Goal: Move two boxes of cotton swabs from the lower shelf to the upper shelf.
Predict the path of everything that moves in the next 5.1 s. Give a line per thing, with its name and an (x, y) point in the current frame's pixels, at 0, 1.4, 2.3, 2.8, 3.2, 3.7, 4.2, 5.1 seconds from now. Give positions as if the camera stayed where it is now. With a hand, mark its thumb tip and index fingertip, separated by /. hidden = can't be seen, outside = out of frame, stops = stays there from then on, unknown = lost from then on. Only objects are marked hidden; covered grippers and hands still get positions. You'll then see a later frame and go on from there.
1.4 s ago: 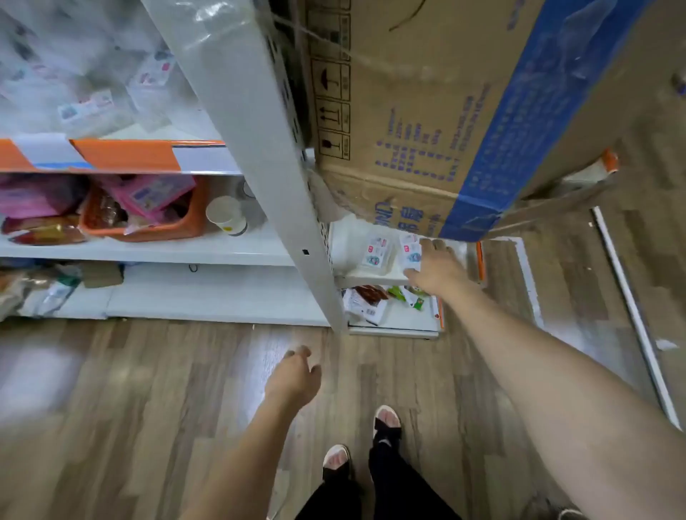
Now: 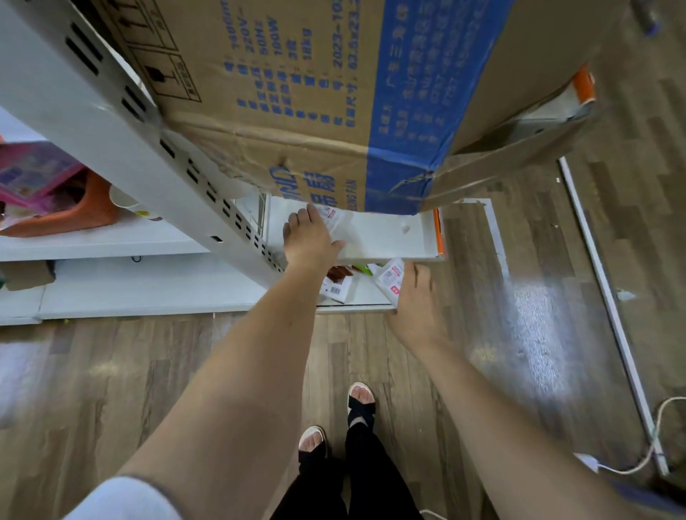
flat clear cotton swab box: (392, 280) (155, 301) outside outside outside outside outside outside
flat clear cotton swab box: (325, 219) (47, 293) outside outside outside outside outside outside
left hand: (340, 238)/(305, 206) (42, 340)/(33, 266) outside outside outside outside outside outside
right hand: (389, 310)/(407, 260) (181, 327)/(151, 264) outside outside outside outside outside outside

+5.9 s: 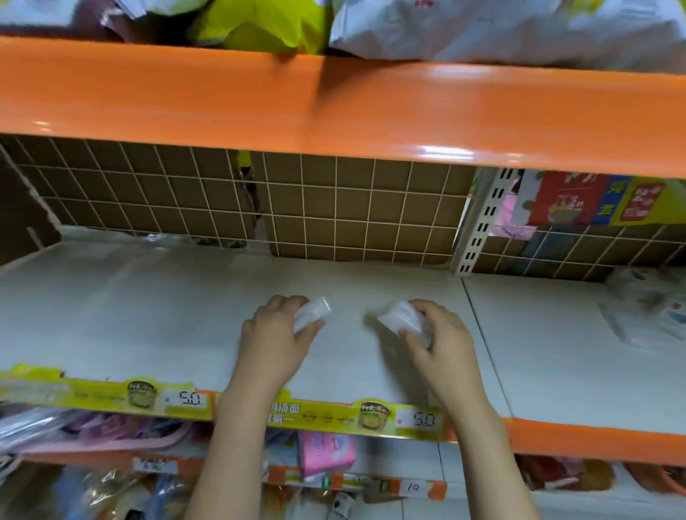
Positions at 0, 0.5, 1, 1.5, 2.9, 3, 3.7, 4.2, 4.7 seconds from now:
flat clear cotton swab box: (405, 322) (343, 307) (192, 297) (200, 293) (134, 275) (128, 275) (127, 250) (114, 248) (122, 245)
flat clear cotton swab box: (310, 313) (256, 302) (122, 294) (137, 294) (90, 243) (84, 244) stops
left hand: (319, 315)/(307, 297) (253, 306)/(249, 289) (99, 300)/(108, 284) (104, 297)/(121, 274) (87, 264)/(83, 232) (73, 270)/(68, 238) (45, 280)/(58, 268) (51, 282)/(58, 267) (65, 280)/(79, 285)
right hand: (405, 334)/(405, 307) (339, 317)/(344, 293) (180, 307)/(192, 283) (193, 302)/(197, 276) (124, 289)/(128, 264) (118, 286)/(124, 262) (109, 274)/(115, 253) (95, 269)/(113, 250) (182, 310)/(200, 299)

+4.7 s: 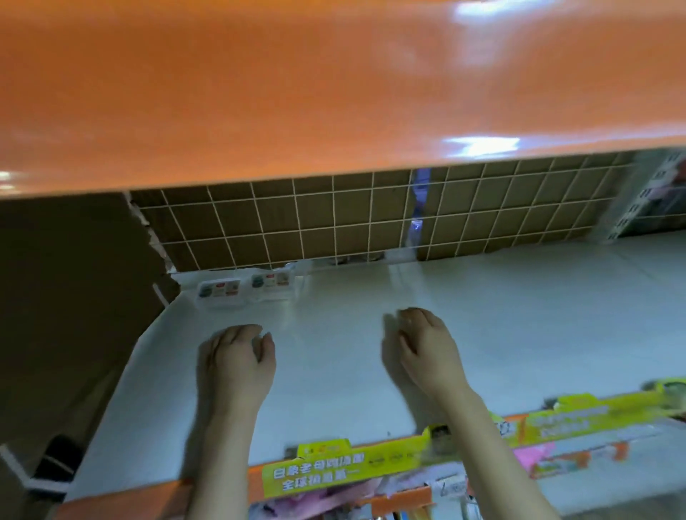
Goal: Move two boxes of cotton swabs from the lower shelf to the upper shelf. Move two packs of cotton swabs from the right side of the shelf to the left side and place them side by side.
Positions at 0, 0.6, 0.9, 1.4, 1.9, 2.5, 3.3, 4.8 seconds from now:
left hand: (264, 335)/(257, 338) (495, 365)/(463, 359) (491, 364)/(457, 353) (526, 358)/(499, 360) outside/(652, 330) outside/(668, 322) outside outside
right hand: (404, 338)/(400, 323) (544, 346)/(525, 338) (553, 347)/(533, 339) (592, 341)/(572, 333) outside/(684, 318) outside outside outside

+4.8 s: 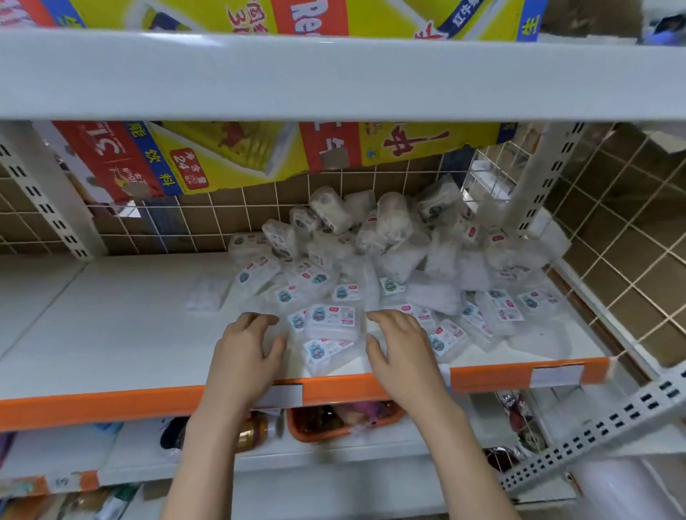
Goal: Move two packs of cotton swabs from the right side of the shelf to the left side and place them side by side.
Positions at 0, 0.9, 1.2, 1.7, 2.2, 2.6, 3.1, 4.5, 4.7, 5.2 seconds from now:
round clear cotton swab tub: (393, 218) (393, 218) (393, 218) (393, 218) (393, 218) (402, 212) (390, 215) (108, 326) (50, 321) outside
round clear cotton swab tub: (498, 249) (498, 249) (498, 249) (493, 247) (500, 238) (507, 252) (493, 255) (199, 289) (145, 288) (11, 291)
left hand: (281, 336)/(273, 324) (414, 298)/(397, 297) (466, 295)/(445, 295) (460, 295)/(441, 294) (458, 273)/(434, 264) (427, 233)/(391, 194) (402, 224)/(372, 191) (121, 327)/(84, 293) (61, 322)/(25, 288) outside
right hand: (373, 339)/(369, 321) (486, 303)/(477, 286) (516, 295)/(512, 275) (491, 266)/(497, 208) (499, 257)/(504, 204) (499, 274)/(512, 218) (485, 270)/(506, 212) (198, 315)/(191, 274) (140, 309)/(138, 261) outside/(12, 264)

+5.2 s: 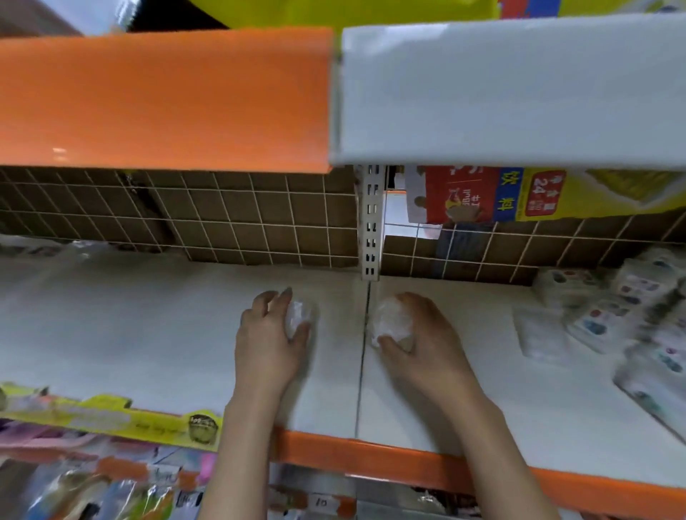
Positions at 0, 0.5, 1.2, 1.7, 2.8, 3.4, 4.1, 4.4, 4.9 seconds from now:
round clear cotton swab tub: (296, 318) (309, 256) (303, 264) stops
round clear cotton swab tub: (391, 323) (404, 305) (351, 283) (336, 265) stops
left hand: (303, 324)/(287, 289) (313, 265)/(317, 246) (282, 299)/(263, 272) (272, 323)/(264, 324) (537, 391)/(514, 371) (665, 455)/(612, 423) outside outside outside
right hand: (377, 332)/(390, 292) (393, 313)/(408, 272) (339, 290)/(347, 257) (331, 264)/(327, 259) (650, 382)/(638, 352) outside outside outside outside

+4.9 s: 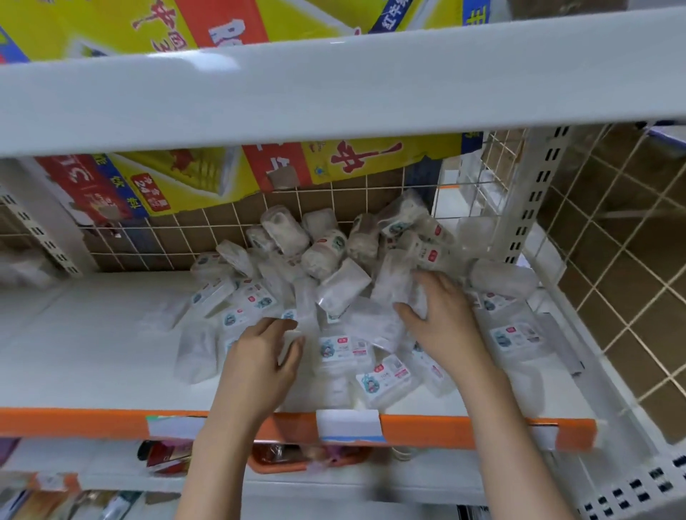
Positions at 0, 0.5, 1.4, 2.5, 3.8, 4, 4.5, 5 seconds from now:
round clear cotton swab tub: (343, 286) (343, 286) (343, 284) (31, 348) outside outside outside outside
round clear cotton swab tub: (393, 279) (386, 276) (407, 297) (146, 330) outside outside outside outside
left hand: (302, 334)/(295, 330) (282, 361)/(276, 353) (346, 297)/(323, 276) (43, 354)/(23, 322) outside outside outside outside
right hand: (399, 306)/(410, 277) (375, 302)/(380, 240) (398, 326)/(423, 266) (112, 349)/(133, 306) outside outside outside outside

